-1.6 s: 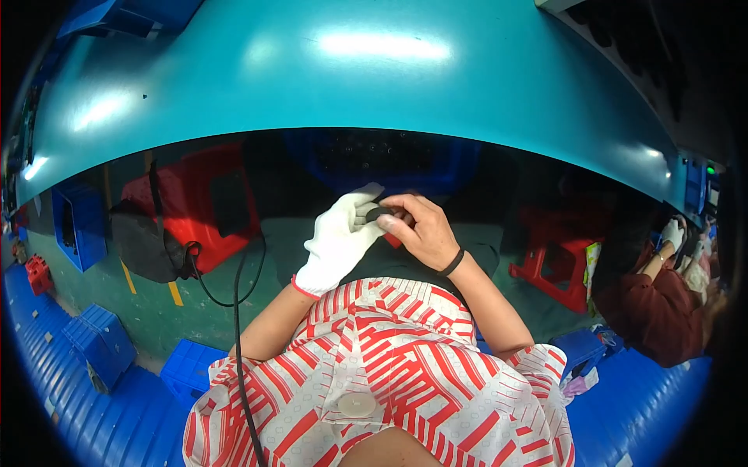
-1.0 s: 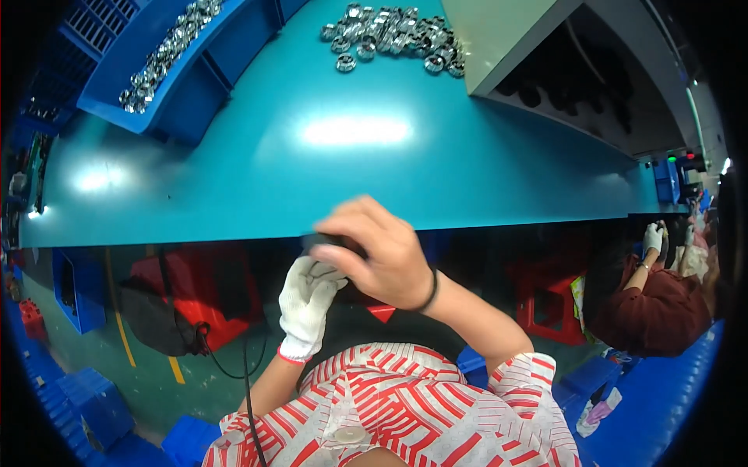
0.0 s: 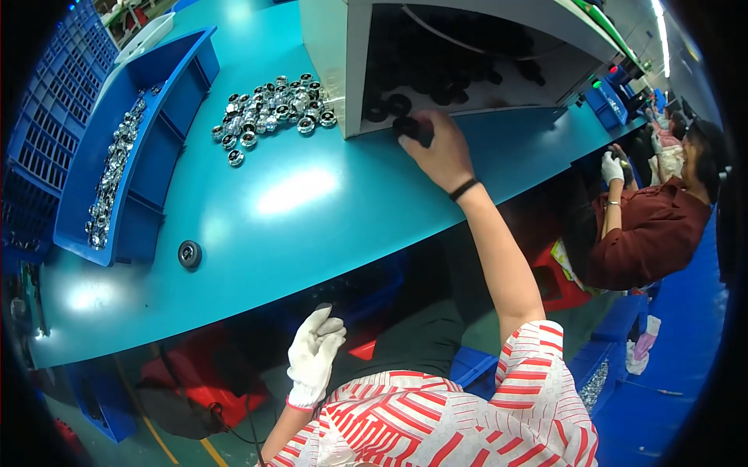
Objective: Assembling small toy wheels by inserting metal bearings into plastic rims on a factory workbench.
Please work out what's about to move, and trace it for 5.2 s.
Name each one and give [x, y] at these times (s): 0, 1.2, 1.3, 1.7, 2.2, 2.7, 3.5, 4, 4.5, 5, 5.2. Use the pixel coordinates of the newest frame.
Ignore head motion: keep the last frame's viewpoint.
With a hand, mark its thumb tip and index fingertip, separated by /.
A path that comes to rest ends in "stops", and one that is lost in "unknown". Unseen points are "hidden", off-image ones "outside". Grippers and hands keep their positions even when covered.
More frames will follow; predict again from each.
black rubber toy tire: [421, 132] [327, 332] [326, 332] [325, 336] [327, 332] [330, 340] [329, 334] [306, 337] [289, 336] [333, 340] [341, 338]
chrome wheel hub: hidden hidden hidden hidden hidden hidden hidden [220, 173] [251, 199] [333, 341] [341, 339]
left hand: [339, 336]/[325, 310] [321, 346]/[305, 320] [324, 347]/[306, 320] [314, 342]/[324, 319] [314, 339]/[320, 318] [316, 347]/[311, 320] [323, 346]/[316, 318] [299, 344]/[298, 322] [284, 348]/[282, 322] [326, 353]/[321, 320] [335, 351]/[332, 320]
right hand: [408, 140]/[419, 119] [343, 343]/[329, 318] [344, 342]/[327, 319] [336, 352]/[324, 322] [335, 347]/[326, 319] [336, 325]/[332, 341] [332, 317]/[333, 329] [257, 209]/[258, 194] [260, 199]/[256, 181] [350, 348]/[340, 328] [355, 349]/[347, 328]

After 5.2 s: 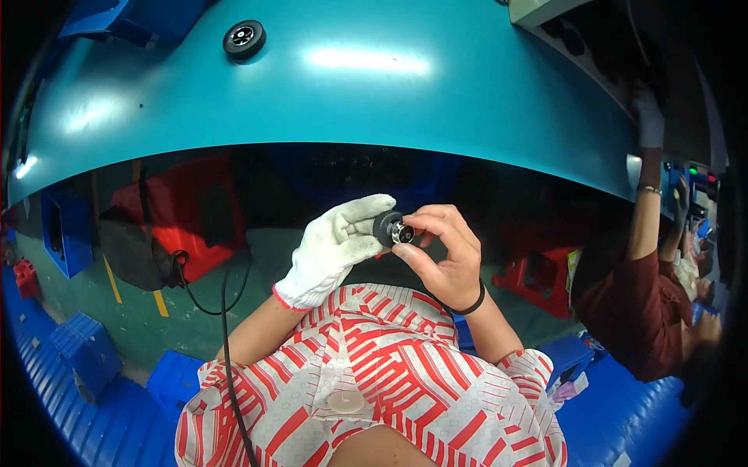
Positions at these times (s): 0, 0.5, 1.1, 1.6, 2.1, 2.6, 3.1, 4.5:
black rubber toy tire: [388, 228] [387, 228] [374, 226] [368, 234] [373, 224] [370, 233] [365, 226] [368, 231]
chrome wheel hub: [402, 232] [393, 236] [374, 235] [368, 239] [376, 227] hidden hidden [368, 232]
left hand: [377, 242]/[383, 200] [384, 244]/[384, 206] [380, 247]/[372, 208] [373, 242]/[368, 215] [373, 233]/[369, 212] [375, 237]/[365, 220] [373, 232]/[364, 208] [372, 231]/[365, 209]
right hand: [400, 249]/[410, 221] [394, 247]/[399, 229] [388, 243]/[387, 217] [382, 239]/[380, 223] [375, 239]/[383, 212] [369, 247]/[378, 224] [373, 240]/[375, 210] [365, 247]/[372, 218]

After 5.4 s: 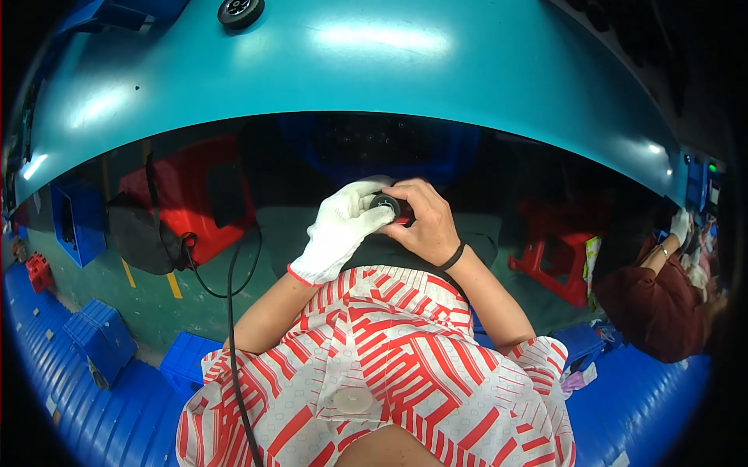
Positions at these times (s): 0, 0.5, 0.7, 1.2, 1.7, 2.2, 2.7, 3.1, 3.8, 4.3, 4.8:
black rubber toy tire: [385, 207] [380, 212] [388, 202] [390, 211] [396, 202] [389, 204] [381, 201] [364, 179] [330, 141] outside outside
chrome wheel hub: [385, 208] [381, 213] [388, 203] [390, 212] [396, 202] [388, 204] [377, 201] [368, 174] [330, 141] outside outside
left hand: [389, 210]/[385, 185] [387, 215]/[379, 193] [391, 206]/[380, 176] [393, 213]/[384, 184] [377, 196]/[386, 180] [373, 195]/[381, 174] [366, 193]/[380, 171] [331, 179]/[348, 150] [312, 179]/[327, 156] [318, 175]/[330, 154] [364, 178]/[373, 157]
right hand: [382, 223]/[391, 191] [385, 233]/[387, 198] [386, 218]/[400, 186] [388, 225]/[396, 194] [389, 225]/[396, 184] [384, 229]/[390, 180] [377, 227]/[383, 175] [381, 198]/[374, 154] [378, 120]/[329, 134] [321, 10]/outside [595, 33]/[604, 26]

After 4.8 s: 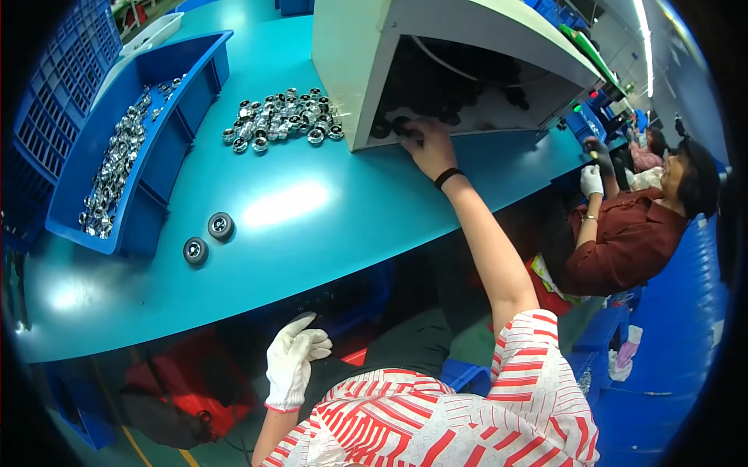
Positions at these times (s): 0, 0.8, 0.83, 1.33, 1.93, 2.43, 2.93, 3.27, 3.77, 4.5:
black rubber toy tire: [411, 132] [325, 336] [324, 336] [310, 345] [292, 334] [312, 337] [314, 336] [315, 335] [329, 334] [325, 342]
chrome wheel hub: hidden hidden hidden [297, 144] [263, 191] [335, 193] [350, 184] [356, 189] [334, 334] [326, 347]
left hand: [306, 334]/[309, 318] [326, 355]/[306, 327] [325, 356]/[304, 327] [304, 339]/[308, 320] [286, 341]/[285, 318] [301, 340]/[301, 317] [306, 342]/[303, 317] [311, 344]/[303, 320] [327, 343]/[322, 318] [338, 346]/[311, 323]
right hand: [407, 135]/[411, 122] [339, 329]/[326, 336] [338, 332]/[325, 337] [317, 331]/[308, 316] [273, 183]/[274, 173] [325, 190]/[332, 180] [339, 185]/[343, 174] [360, 190]/[358, 174] [344, 344]/[338, 327] [345, 347]/[330, 327]

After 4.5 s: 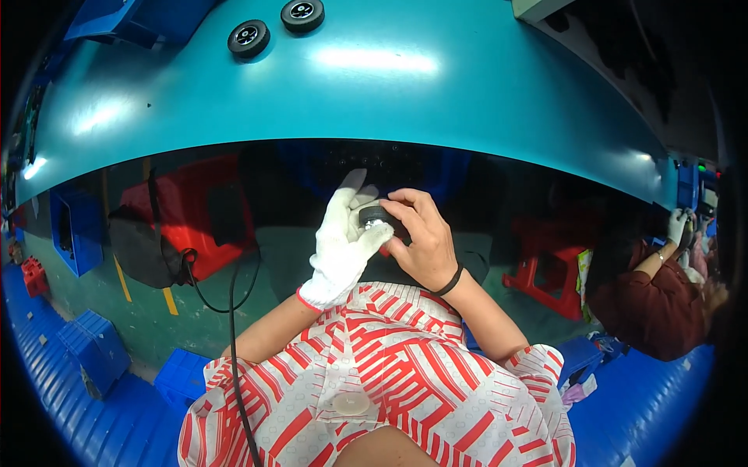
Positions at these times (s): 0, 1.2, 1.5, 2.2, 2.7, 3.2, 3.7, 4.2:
left hand: [387, 230]/[367, 187] [383, 221]/[381, 202] [386, 224]/[385, 205] [382, 228]/[374, 201] stops
right hand: [393, 233]/[391, 202] [384, 241]/[391, 203] [383, 239]/[390, 204] [383, 244]/[384, 212] [378, 239]/[384, 210] [386, 233]/[392, 202] [382, 241]/[383, 208] [387, 236]/[386, 199]

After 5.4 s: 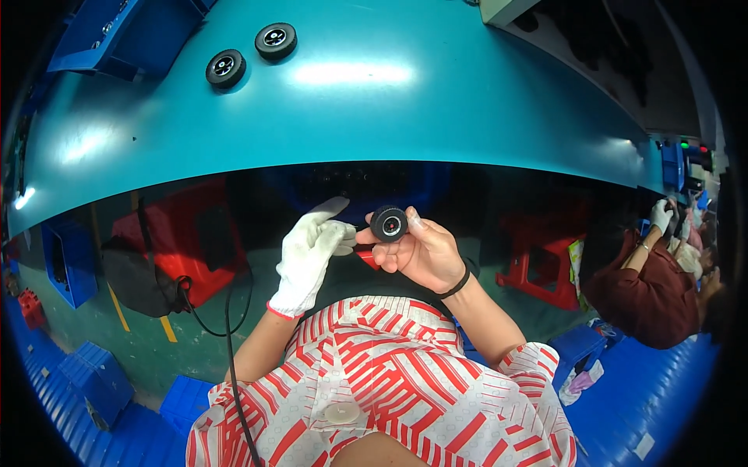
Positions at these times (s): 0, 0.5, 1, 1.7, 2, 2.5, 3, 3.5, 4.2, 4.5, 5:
black rubber toy tire: [389, 223] [373, 231] [289, 86] [295, 87] stops
chrome wheel hub: [392, 225] [374, 235] [289, 87] [295, 84] stops
black rubber toy tire: hidden hidden hidden [537, 61] [421, 201] [357, 242] [358, 229] [367, 230] [378, 227] [371, 221] [354, 224]
black rubber toy tire: hidden hidden hidden hidden hidden hidden [532, 56] [532, 56] [511, 61] [483, 44] hidden
left hand: [340, 224]/[338, 207] [333, 226]/[334, 208] [336, 226]/[333, 207] [358, 232]/[357, 212] [362, 234]/[356, 198] [369, 268]/[353, 211] [351, 247]/[353, 213] [356, 241]/[361, 213] [376, 229]/[378, 208] [365, 223]/[370, 204] [347, 224]/[355, 203]
right hand: [418, 204]/[373, 215] [402, 217]/[358, 216] [298, 117]/[308, 80] [524, 61]/[526, 49] [445, 209]/[421, 196] [376, 241]/[356, 238] [370, 250]/[370, 230] [373, 250]/[378, 216] [488, 65]/[510, 34] [451, 36]/[463, 1] outside

